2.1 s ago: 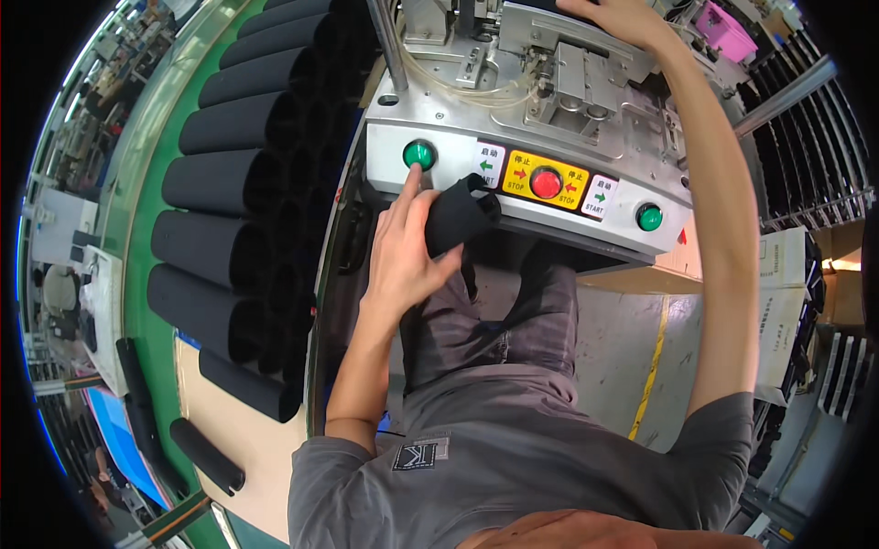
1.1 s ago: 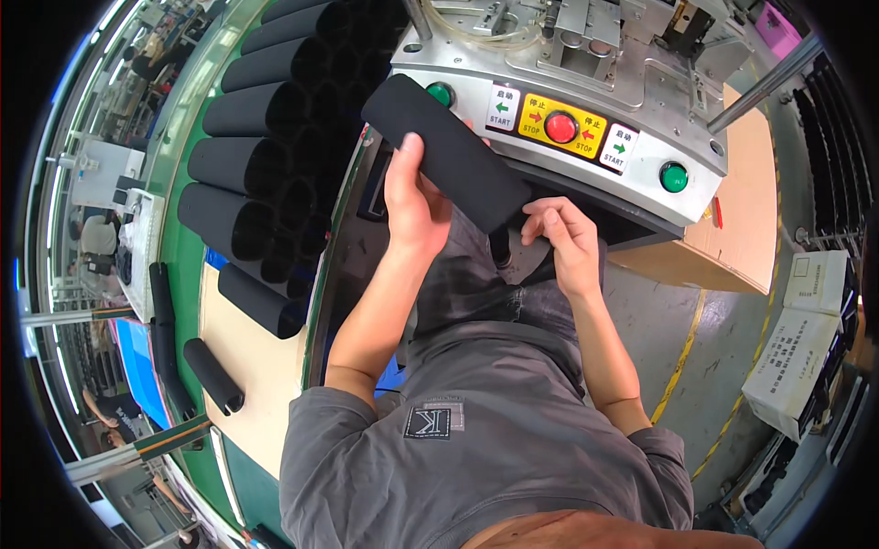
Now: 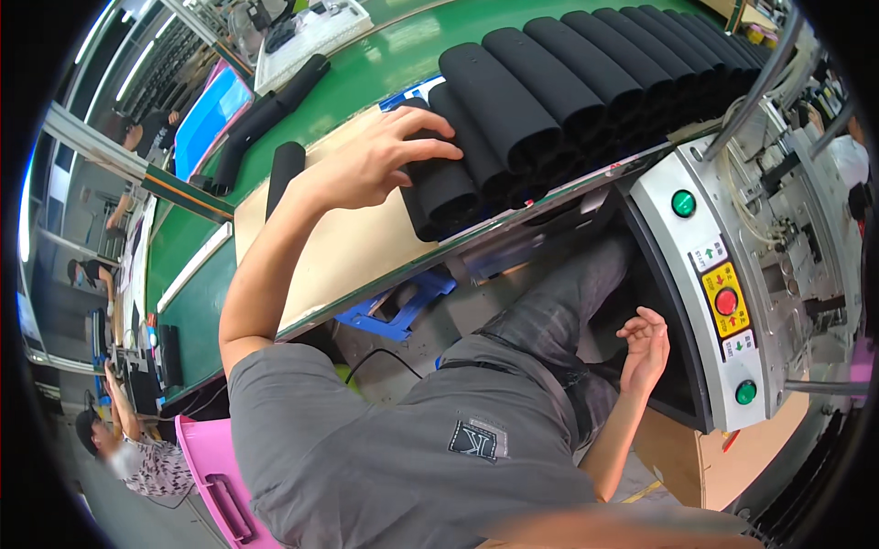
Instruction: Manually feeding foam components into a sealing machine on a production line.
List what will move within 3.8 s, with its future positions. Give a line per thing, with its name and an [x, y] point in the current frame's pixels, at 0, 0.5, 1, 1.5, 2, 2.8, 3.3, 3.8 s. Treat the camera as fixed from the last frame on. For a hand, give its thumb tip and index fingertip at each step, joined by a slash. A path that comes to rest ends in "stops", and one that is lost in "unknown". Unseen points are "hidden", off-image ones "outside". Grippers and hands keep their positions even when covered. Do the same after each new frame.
black fabric sleeve: hidden hidden hidden [830, 241] [828, 240] [639, 340] [631, 335] [632, 334]
black fabric sleeve: [284, 176] [284, 176] [264, 148] [679, 365] [682, 422] [834, 237] [823, 216] [822, 215]
left hand: [395, 176]/[449, 157] [391, 174]/[444, 133] [278, 162]/[262, 154] [659, 363]/[674, 331] [818, 234]/[829, 227] [619, 360]/[660, 331] [603, 353]/[649, 326] [604, 350]/[649, 326]
right hand: [661, 325]/[640, 310] [639, 315]/[619, 305] [643, 313]/[629, 297] [627, 376]/[667, 346] [687, 459]/[683, 394] [828, 270]/[853, 237] [822, 240]/[831, 212] [822, 235]/[831, 208]

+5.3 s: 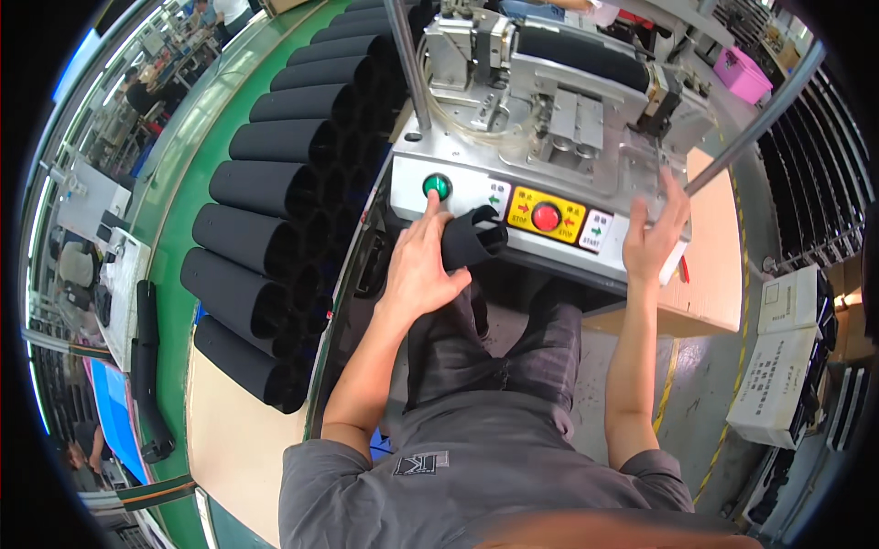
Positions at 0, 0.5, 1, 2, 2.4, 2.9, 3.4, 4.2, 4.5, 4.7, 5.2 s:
black fabric sleeve: [460, 240] [466, 240] [475, 250] [157, 431] [221, 337] [230, 287] stops
black fabric sleeve: [581, 58] [581, 58] [581, 58] [581, 58] [581, 58] [581, 58] [581, 58] [581, 58] [599, 55] [572, 56] [535, 256]
black fabric sleeve: hidden hidden hidden hidden [134, 316] [134, 316] [161, 281] [501, 254] [624, 280] [644, 302] [655, 135]
left hand: [456, 270]/[452, 220] [467, 247]/[467, 214] [471, 254]/[477, 226] [239, 472]/[127, 383] [217, 363]/[217, 311] [142, 290]/[120, 285] [170, 292]/[149, 289] [519, 300]/[520, 111] [589, 60]/[587, 38] [568, 65]/[578, 39] [520, 268]/[525, 207]
right hand: [648, 196]/[666, 169] [560, 267]/[552, 248] [531, 264]/[523, 249] [450, 314]/[437, 306] [453, 311]/[440, 307] [495, 307]/[485, 307] [489, 312]/[482, 307] [440, 309]/[505, 216] [605, 303]/[615, 259] [653, 323]/[640, 282] [646, 186]/[684, 123]

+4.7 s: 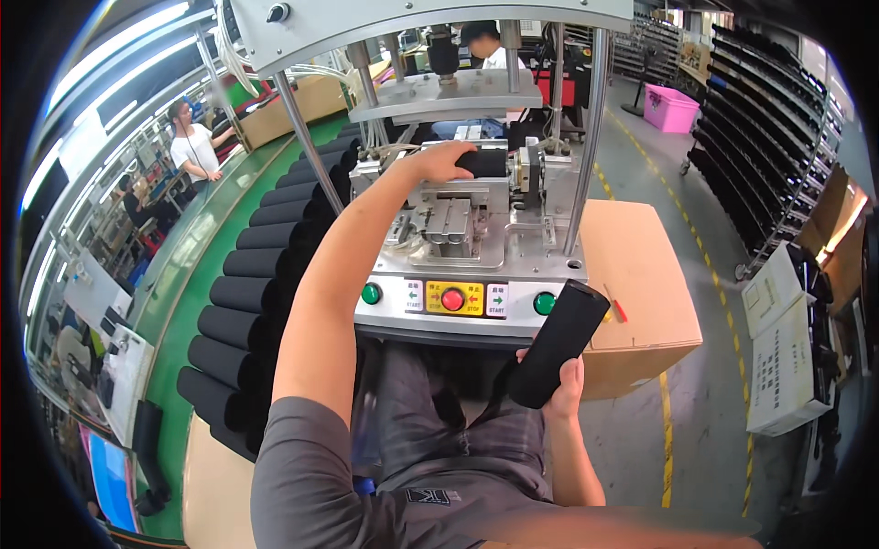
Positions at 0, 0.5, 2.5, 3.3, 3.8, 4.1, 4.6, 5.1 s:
black fabric sleeve: [470, 163] [439, 323] [484, 404] [429, 331] [413, 339] [412, 342] [400, 325] [305, 324]
black fabric sleeve: [558, 343] [514, 205] [488, 157] [469, 153] [477, 164] stops
left hand: [466, 173]/[473, 148] [433, 335]/[420, 287] [461, 410]/[457, 370] [409, 350]/[394, 312] [396, 344]/[382, 316] [397, 338]/[377, 317] [357, 308]/[386, 297] [195, 406]/[183, 352]
right hand: [566, 357]/[554, 328] [513, 247]/[532, 185] [490, 167]/[474, 145] [477, 159]/[481, 136] [532, 280]/[531, 259] [481, 341]/[473, 331] [432, 364]/[430, 369] [411, 354]/[402, 361]

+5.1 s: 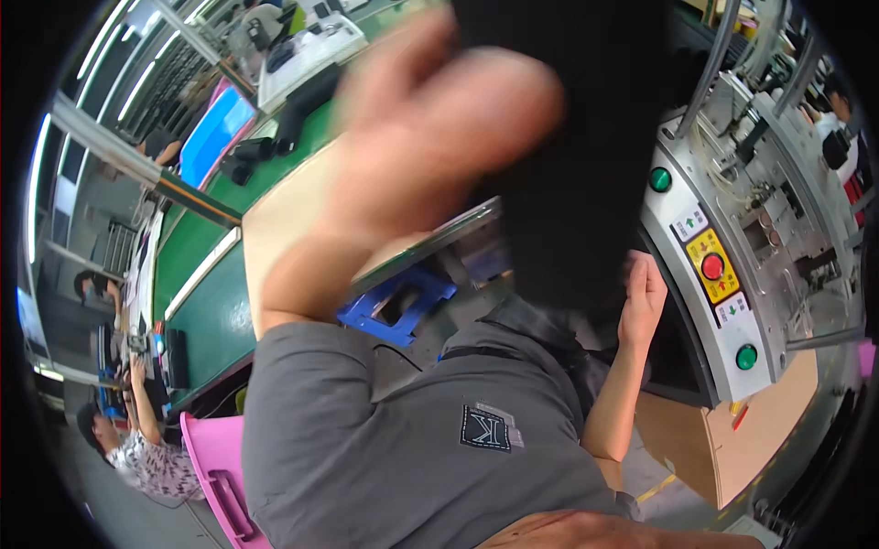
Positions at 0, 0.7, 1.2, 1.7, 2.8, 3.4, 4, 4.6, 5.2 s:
black fabric sleeve: [570, 137] [381, 200] [376, 203] [400, 193] [506, 153] [493, 151] stops
black fabric sleeve: hidden [334, 79] [334, 79] [334, 79] [334, 79] [334, 79] [337, 75] [408, 33] [693, 334]
left hand: [457, 112]/[492, 38] [379, 221]/[399, 198] [381, 226]/[389, 189] [406, 212]/[418, 176] [489, 174]/[524, 136] [342, 94]/[331, 69] [336, 90]/[330, 70] [408, 86]/[415, 70] [785, 218]/[814, 211]
right hand: [637, 263]/[620, 256] [628, 258]/[607, 259] [615, 296]/[606, 300] [588, 308]/[584, 312] [601, 305]/[598, 307] [607, 323]/[604, 325] [608, 326]/[602, 320] [615, 281]/[610, 272] [670, 359]/[677, 319]

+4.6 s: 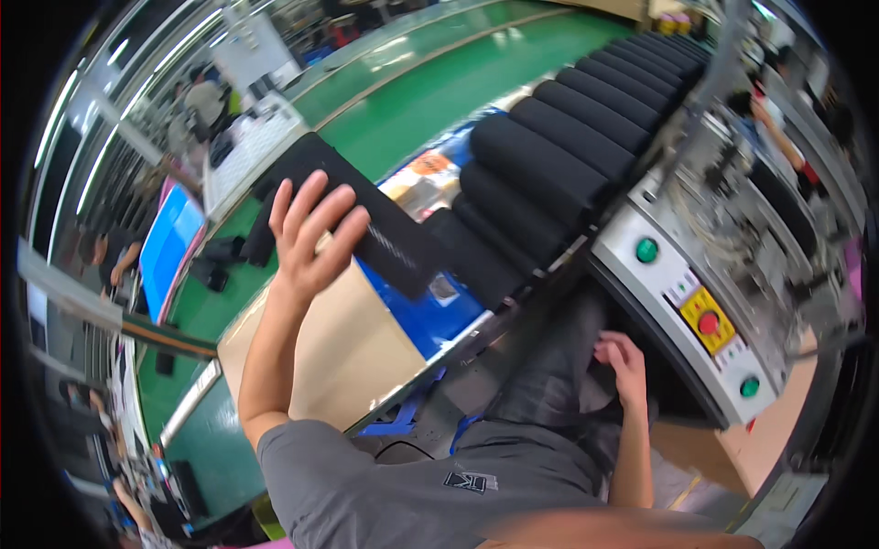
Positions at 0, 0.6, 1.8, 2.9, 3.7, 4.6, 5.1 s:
black fabric sleeve: [783, 203] [791, 216] [551, 393] [555, 386] [594, 367] [631, 316] [634, 330]
black fabric sleeve: [360, 220] [704, 395] [784, 195] [774, 192] [769, 186] [796, 225] [796, 225]
left hand: [360, 219]/[366, 206] [772, 256]/[798, 235] [532, 409]/[573, 383] [533, 413]/[574, 382] [559, 392]/[599, 349] [603, 329]/[628, 297] [606, 331]/[637, 316]
right hand: [609, 347]/[601, 337] [680, 418]/[679, 376] [792, 225]/[800, 181] [782, 214]/[778, 179] [771, 209]/[772, 181] [749, 371]/[758, 354] [642, 364]/[648, 341]

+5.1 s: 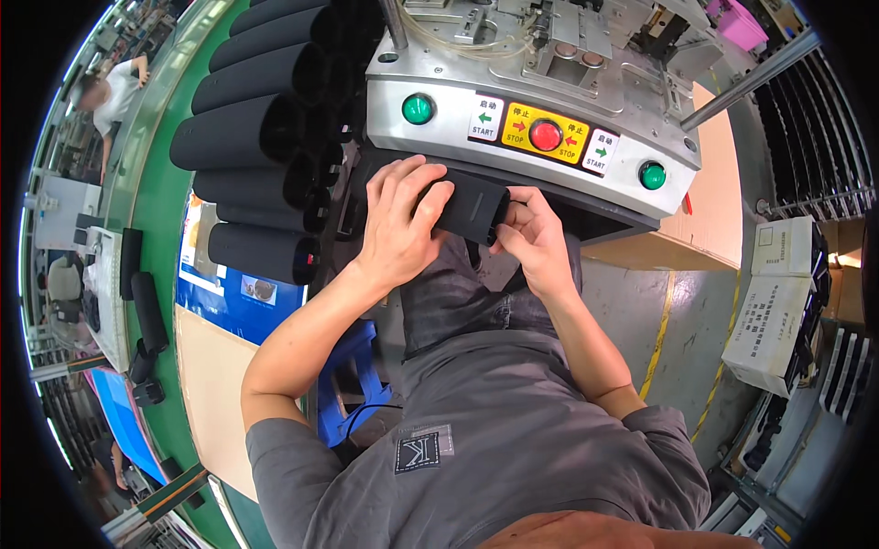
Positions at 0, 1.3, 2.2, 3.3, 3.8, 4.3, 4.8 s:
black fabric sleeve: [450, 203] [217, 263] [216, 250] stops
black fabric sleeve: outside outside outside outside outside outside [431, 309]
black fabric sleeve: [148, 312] [148, 312] [118, 328] [525, 190] [620, 221] [659, 226] outside
left hand: [439, 214]/[451, 183] [246, 252]/[243, 201] [93, 330]/[72, 319] [450, 304]/[455, 249] outside outside [421, 324]/[440, 281]
right hand: [503, 223]/[496, 195] [539, 209]/[515, 210] [497, 231]/[478, 224] [514, 254]/[515, 169] [652, 243]/[601, 195] [693, 269]/[650, 203] [615, 16]/outside

